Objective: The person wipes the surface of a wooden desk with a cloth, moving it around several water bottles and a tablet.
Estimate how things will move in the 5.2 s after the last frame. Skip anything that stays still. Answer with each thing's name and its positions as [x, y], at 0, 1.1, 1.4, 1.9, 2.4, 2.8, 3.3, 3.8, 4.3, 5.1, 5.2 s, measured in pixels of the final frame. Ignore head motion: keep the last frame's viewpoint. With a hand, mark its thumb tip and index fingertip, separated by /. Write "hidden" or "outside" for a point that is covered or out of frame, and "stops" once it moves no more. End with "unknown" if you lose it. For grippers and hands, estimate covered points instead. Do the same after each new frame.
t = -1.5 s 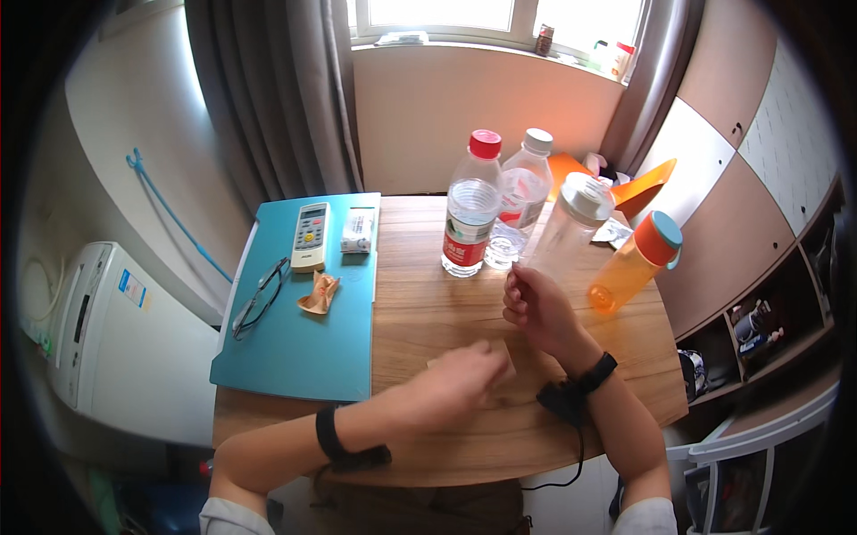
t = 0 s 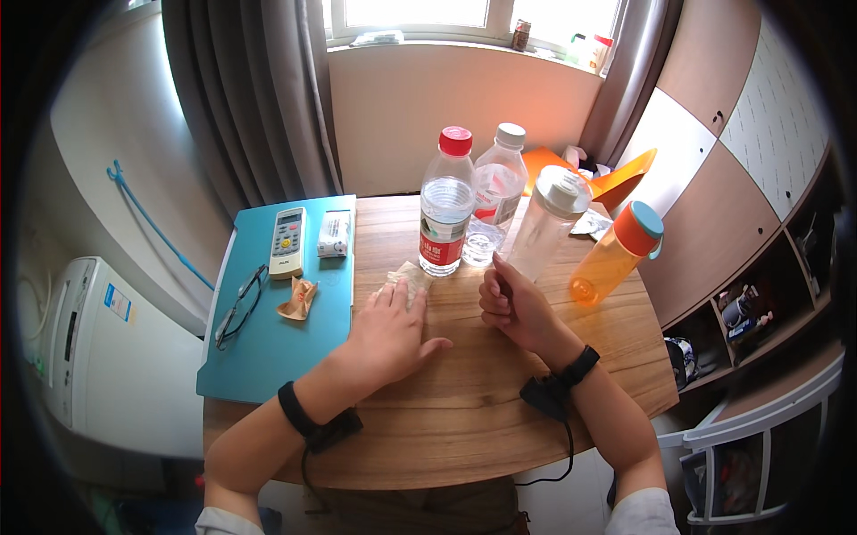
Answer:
folded tan paper napkin: [403, 284] [465, 340] [459, 315] [444, 306] [423, 302] [465, 369] [461, 393] [462, 396] [433, 356] [444, 364] [442, 364]
left hand: [446, 339]/[420, 283] [475, 354]/[463, 306] [478, 357]/[468, 307] [468, 345]/[455, 300] [452, 337]/[431, 297] [451, 386]/[473, 352] [458, 403]/[470, 382] [457, 400]/[466, 383] [436, 370]/[434, 338] [449, 375]/[449, 347] [453, 369]/[455, 344]
right hand: [495, 255]/[500, 291] [496, 255]/[473, 277] [510, 247]/[489, 269] [504, 251]/[483, 275] [507, 249]/[486, 273] [510, 247]/[491, 273] [497, 252]/[488, 287] [475, 276]/[478, 306] [466, 288]/[474, 311] [454, 312]/[461, 335] [452, 314]/[459, 337]

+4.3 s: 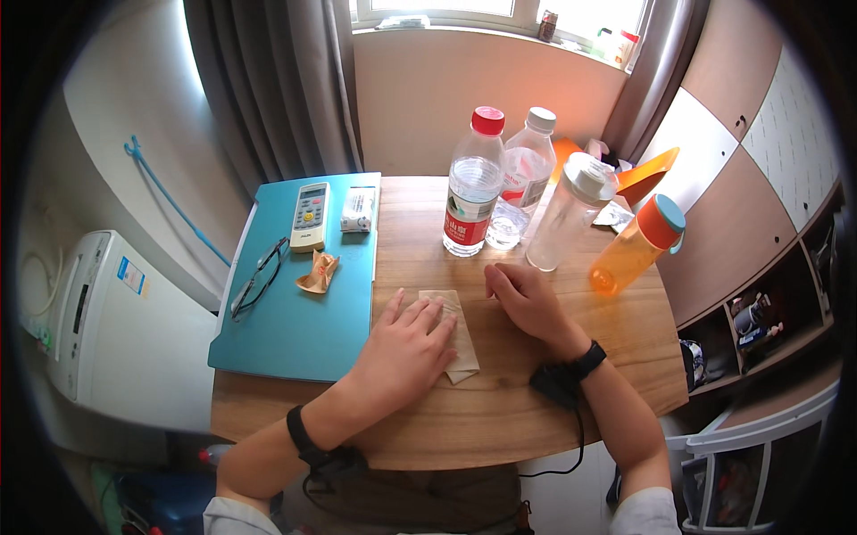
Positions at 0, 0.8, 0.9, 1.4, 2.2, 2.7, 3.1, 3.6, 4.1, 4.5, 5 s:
folded tan paper napkin: [450, 336] [459, 345] [457, 344] [458, 331] [476, 374] [471, 375] [468, 400] [457, 338] [481, 301] [474, 326] [473, 321]
left hand: [452, 351]/[452, 318] [465, 356]/[466, 328] [470, 350]/[473, 325] [489, 377]/[492, 354] [483, 383]/[495, 373] [491, 376]/[501, 368] [494, 396]/[503, 391] [482, 346]/[484, 342] [463, 318]/[466, 354] [456, 315]/[465, 349] [443, 308]/[464, 317]
right hand: [487, 269]/[493, 293] [474, 293]/[479, 316] [472, 294]/[477, 318] [485, 277]/[486, 303] [486, 270]/[487, 299] [486, 271]/[485, 297] [485, 271]/[483, 298] [484, 273]/[477, 295] [494, 258]/[473, 279] [480, 281]/[464, 305] [496, 259]/[480, 282]

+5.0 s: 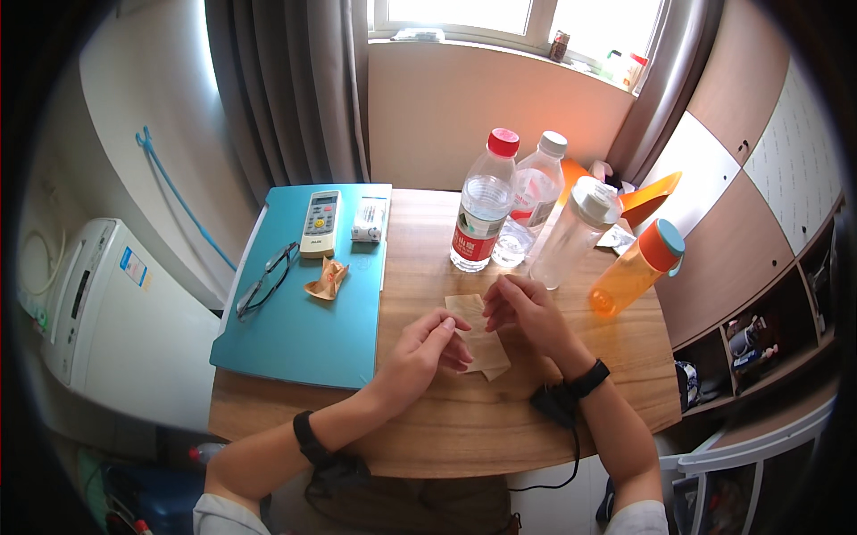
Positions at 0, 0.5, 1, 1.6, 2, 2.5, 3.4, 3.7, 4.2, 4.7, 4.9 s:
folded tan paper napkin: [477, 336] [477, 336] [476, 331] [448, 312] [421, 300] [426, 295] [455, 301] [428, 342] [464, 379] [460, 382] [474, 400]
left hand: [449, 322]/[468, 331] [448, 320]/[465, 331] [475, 344]/[489, 349] [475, 343]/[480, 329] [473, 350]/[471, 323] [470, 358]/[464, 325] [475, 374]/[474, 341] [482, 381]/[483, 344] [489, 418]/[478, 405] [482, 395]/[469, 394] [489, 422]/[473, 421]
right hand: [501, 277]/[484, 299] [500, 277]/[484, 299] [504, 276]/[489, 298] [508, 270]/[494, 294] [506, 272]/[493, 295] [503, 273]/[490, 294] [497, 282]/[480, 301] [505, 276]/[487, 296] [509, 270]/[494, 293] [496, 285]/[491, 306] [482, 298]/[488, 319]

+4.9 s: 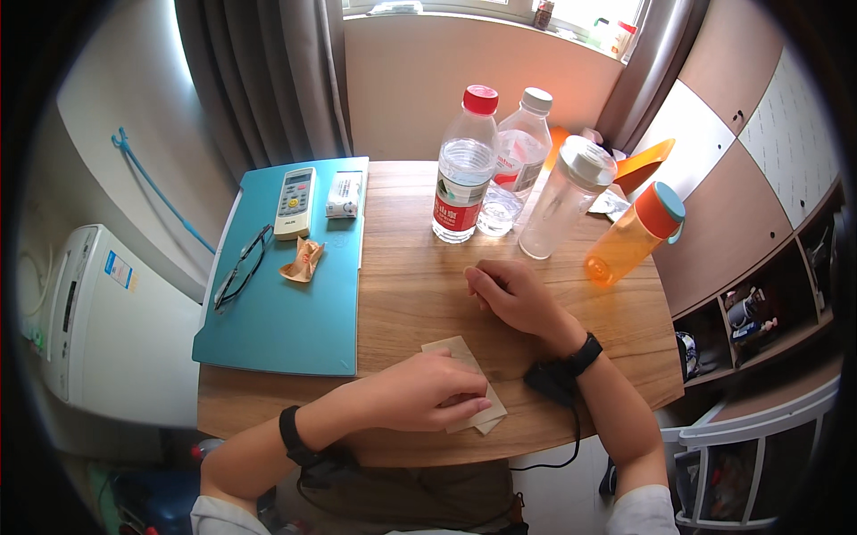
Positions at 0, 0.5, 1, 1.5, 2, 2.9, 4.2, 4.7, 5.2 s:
folded tan paper napkin: [466, 381] [471, 409] [439, 311] [439, 337] [441, 340] [457, 408] [438, 420] [442, 336] [457, 360]
left hand: [482, 405]/[466, 404] [488, 429]/[471, 427] [477, 352]/[472, 335] [477, 351]/[462, 354] [474, 339]/[462, 343] [486, 368]/[466, 374] [488, 399]/[465, 400] [480, 356]/[471, 360] [488, 386]/[481, 382]

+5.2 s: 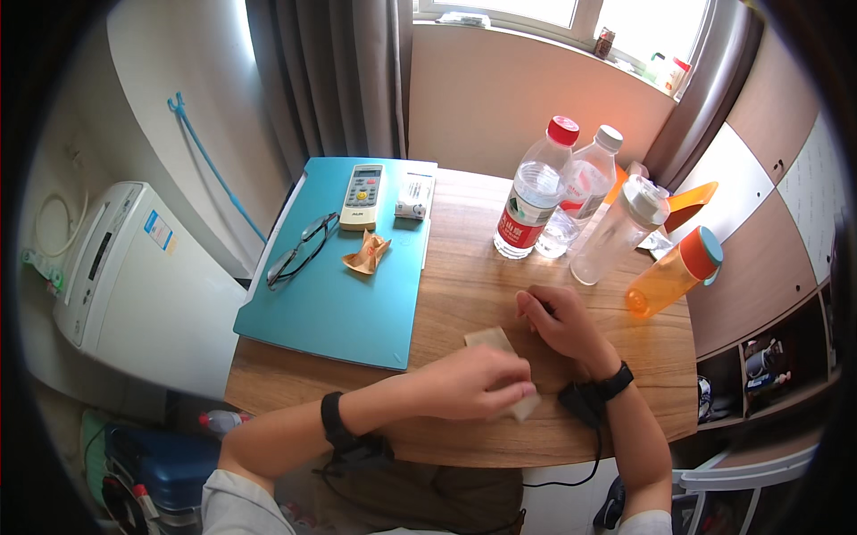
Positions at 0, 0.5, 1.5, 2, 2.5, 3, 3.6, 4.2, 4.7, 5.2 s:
folded tan paper napkin: [502, 369] [482, 310] [478, 273] [524, 366] [516, 377] [542, 360] [520, 371] [523, 380] stops
left hand: [529, 397]/[520, 393] [510, 358]/[507, 342] [494, 311]/[477, 274] [515, 412]/[525, 372] [508, 366]/[507, 358] [499, 335]/[498, 354] [482, 313]/[499, 315] [492, 320]/[501, 324] [505, 338]/[500, 333] [503, 336]/[498, 333]
right hand: [521, 296]/[523, 316] [521, 298]/[522, 310] [518, 298]/[518, 309] [566, 253]/[555, 282] [516, 310]/[503, 340] [516, 305]/[519, 332] [513, 317]/[495, 335] [506, 322]/[495, 334] [503, 327]/[495, 340] [501, 327]/[494, 341]

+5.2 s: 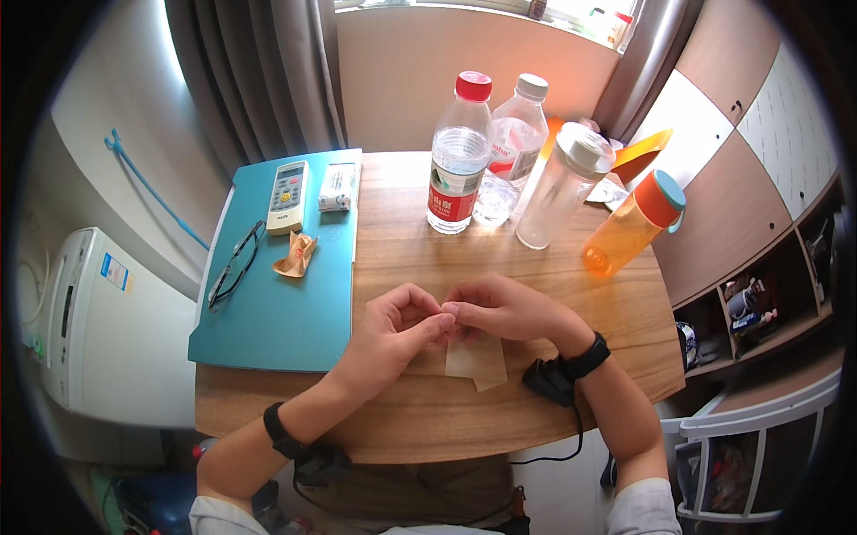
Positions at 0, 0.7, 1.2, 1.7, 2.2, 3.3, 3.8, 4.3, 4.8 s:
left hand: [446, 319]/[442, 316] [455, 337]/[454, 326] [444, 325]/[451, 327] [449, 333]/[455, 330] [452, 340]/[459, 336] [445, 501]/[444, 497] [459, 485]/[460, 483] [454, 474]/[457, 469] [379, 261]/[390, 279]
right hand: [445, 309]/[443, 324] [450, 320]/[441, 336] [451, 318]/[446, 340] [451, 321]/[446, 340] [454, 323]/[442, 338] [447, 310]/[435, 324] [446, 316]/[435, 327] [445, 345]/[430, 348] [457, 300]/[452, 311]

